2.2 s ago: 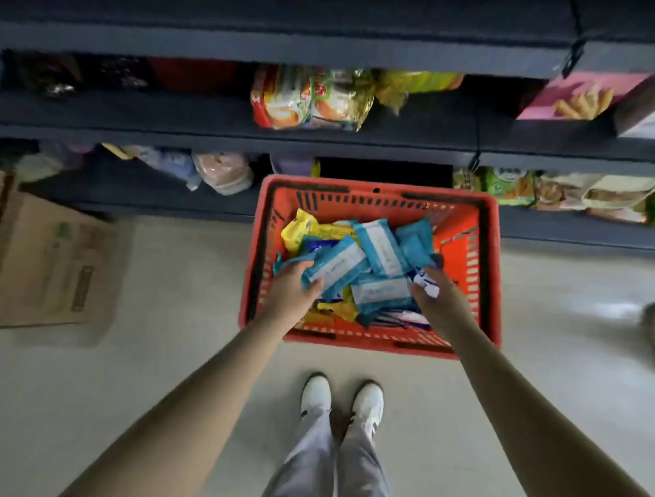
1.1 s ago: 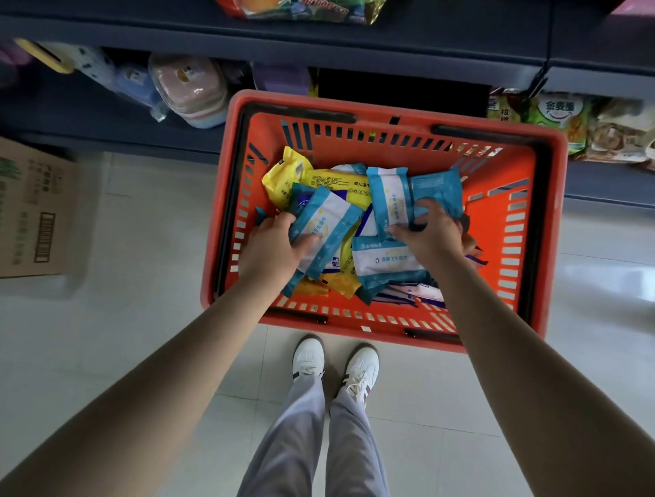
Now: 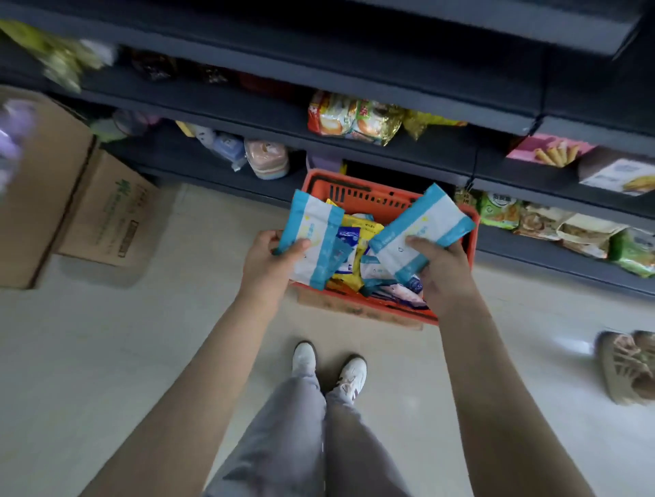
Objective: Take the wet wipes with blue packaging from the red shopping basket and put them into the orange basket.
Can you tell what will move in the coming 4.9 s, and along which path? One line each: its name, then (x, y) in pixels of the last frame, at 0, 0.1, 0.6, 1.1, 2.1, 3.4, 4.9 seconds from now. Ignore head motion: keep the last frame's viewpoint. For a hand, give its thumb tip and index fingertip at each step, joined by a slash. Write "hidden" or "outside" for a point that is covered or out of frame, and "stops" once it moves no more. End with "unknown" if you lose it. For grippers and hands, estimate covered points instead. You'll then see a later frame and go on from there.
light blue wet wipes pack: (312, 238) (270, 225) outside outside outside outside outside
light blue wet wipes pack: (422, 232) (404, 217) outside outside outside outside outside
left hand: (308, 239)/(294, 236) (265, 229)/(256, 229) outside outside outside outside outside
right hand: (407, 236)/(418, 222) (401, 202)/(404, 199) outside outside outside outside (350, 42)/(399, 25)

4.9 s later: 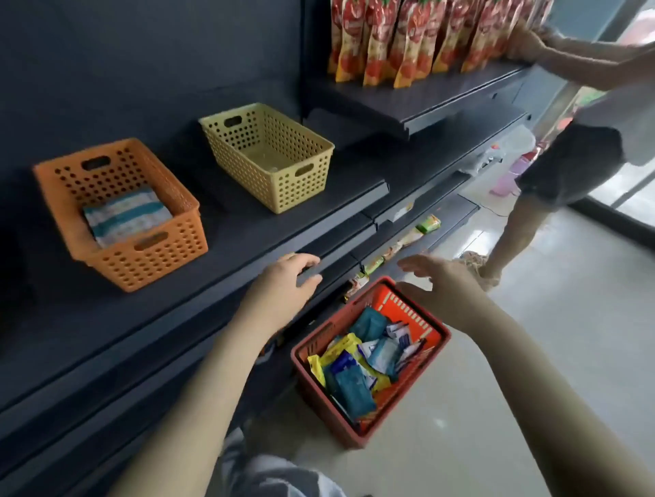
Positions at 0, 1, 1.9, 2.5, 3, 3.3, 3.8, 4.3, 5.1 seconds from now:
light blue wet wipes pack: (384, 356) (382, 357) (378, 361) (402, 289) (250, 285) (155, 269) (105, 165) (118, 217) (139, 240)
light blue wet wipes pack: (353, 389) (357, 390) (352, 371) (356, 336) (137, 425) outside outside outside (18, 199)
left hand: (318, 275)/(319, 259) (361, 390)/(336, 376) (355, 370)/(350, 372) (343, 326)/(347, 325) (115, 408)/(142, 393) outside outside outside outside
right hand: (399, 285)/(396, 264) (389, 349)/(390, 340) (379, 359)/(389, 354) (402, 284)/(402, 286) (254, 267)/(258, 274) (182, 247)/(180, 251) (122, 151)/(126, 159) (130, 206)/(127, 207) (132, 214)/(151, 212)

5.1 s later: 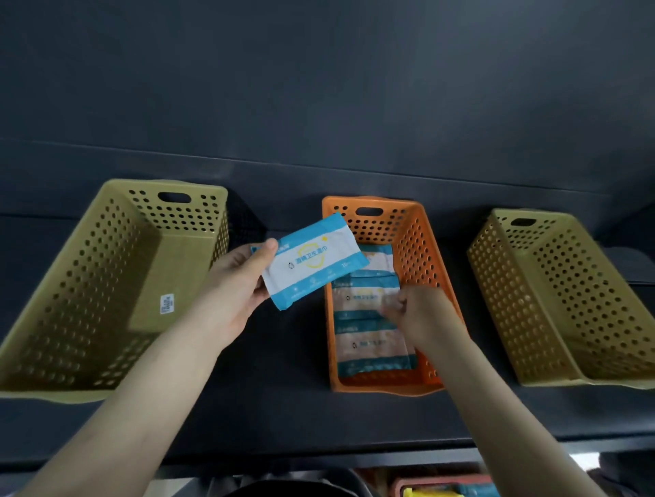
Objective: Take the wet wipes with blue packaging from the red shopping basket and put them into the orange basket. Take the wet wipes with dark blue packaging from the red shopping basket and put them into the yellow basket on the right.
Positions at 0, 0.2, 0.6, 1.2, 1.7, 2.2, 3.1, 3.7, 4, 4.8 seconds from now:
light blue wet wipes pack: (312, 261) (341, 254) (377, 241) (364, 252) (361, 257) stops
left hand: (274, 242)/(283, 247) (308, 228)/(314, 233) (336, 248)/(325, 221) (333, 248)/(328, 234) (315, 338)/(322, 325) outside outside outside outside outside
right hand: (379, 301)/(393, 303) (373, 238)/(363, 245) (387, 243)/(400, 234) (371, 250)/(393, 231) (432, 321)/(424, 295) outside outside outside outside outside

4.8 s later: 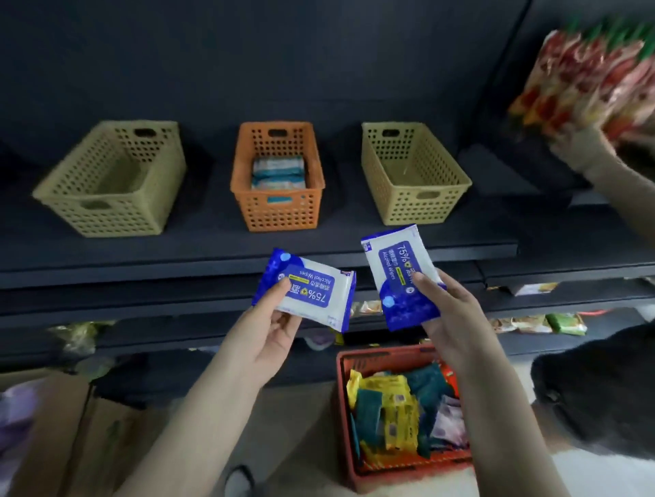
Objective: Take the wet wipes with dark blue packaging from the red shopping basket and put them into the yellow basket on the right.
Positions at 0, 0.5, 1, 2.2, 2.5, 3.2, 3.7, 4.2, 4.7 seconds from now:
dark blue alcohol wipes pack: (306, 290) (207, 235) (296, 135) (350, 130) (357, 129) (398, 179) (398, 189) (395, 186) (403, 185)
dark blue alcohol wipes pack: (403, 277) (307, 216) (380, 133) (387, 166) (395, 168) stops
left hand: (293, 281)/(295, 281) (204, 217)/(217, 218) (292, 128)/(296, 126) (334, 120)/(336, 124) (342, 117)/(344, 123) (373, 137)/(364, 122) (374, 140)/(364, 123) (374, 139)/(364, 123) (368, 137)/(369, 138)
right hand: (416, 276)/(410, 267) (332, 206)/(332, 213) (394, 123)/(394, 131) (388, 155)/(393, 158) (396, 117)/(397, 127) (400, 176)/(405, 173) (403, 185)/(408, 183) (396, 186)/(400, 176) (402, 152)/(406, 149)

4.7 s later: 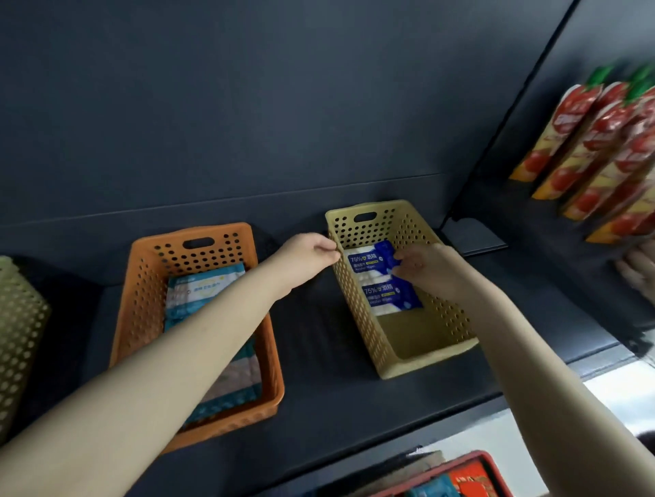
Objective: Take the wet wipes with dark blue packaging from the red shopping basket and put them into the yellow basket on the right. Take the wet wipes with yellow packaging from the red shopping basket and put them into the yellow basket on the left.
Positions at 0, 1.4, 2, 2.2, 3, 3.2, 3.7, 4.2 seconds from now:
left hand: (340, 251)/(339, 244) outside outside outside outside outside unknown
right hand: (393, 268)/(394, 254) outside outside outside outside outside outside outside

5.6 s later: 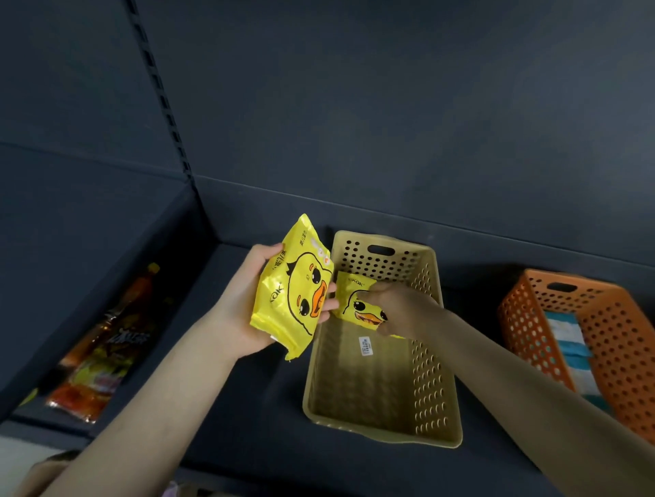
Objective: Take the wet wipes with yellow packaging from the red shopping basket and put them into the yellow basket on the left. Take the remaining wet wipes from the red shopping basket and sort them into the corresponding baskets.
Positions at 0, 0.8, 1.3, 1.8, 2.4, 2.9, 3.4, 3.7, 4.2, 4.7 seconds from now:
yellow duck wet wipes pack: hidden (321, 309) (387, 321) (365, 346) (359, 349) (361, 349) (385, 374) (385, 374) hidden hidden
right hand: (378, 325)/(357, 286) (365, 275)/(357, 270) (400, 324)/(420, 283) (379, 346)/(397, 303) (361, 362)/(371, 313) (362, 360)/(369, 311) (601, 442)/(598, 393) outside outside outside

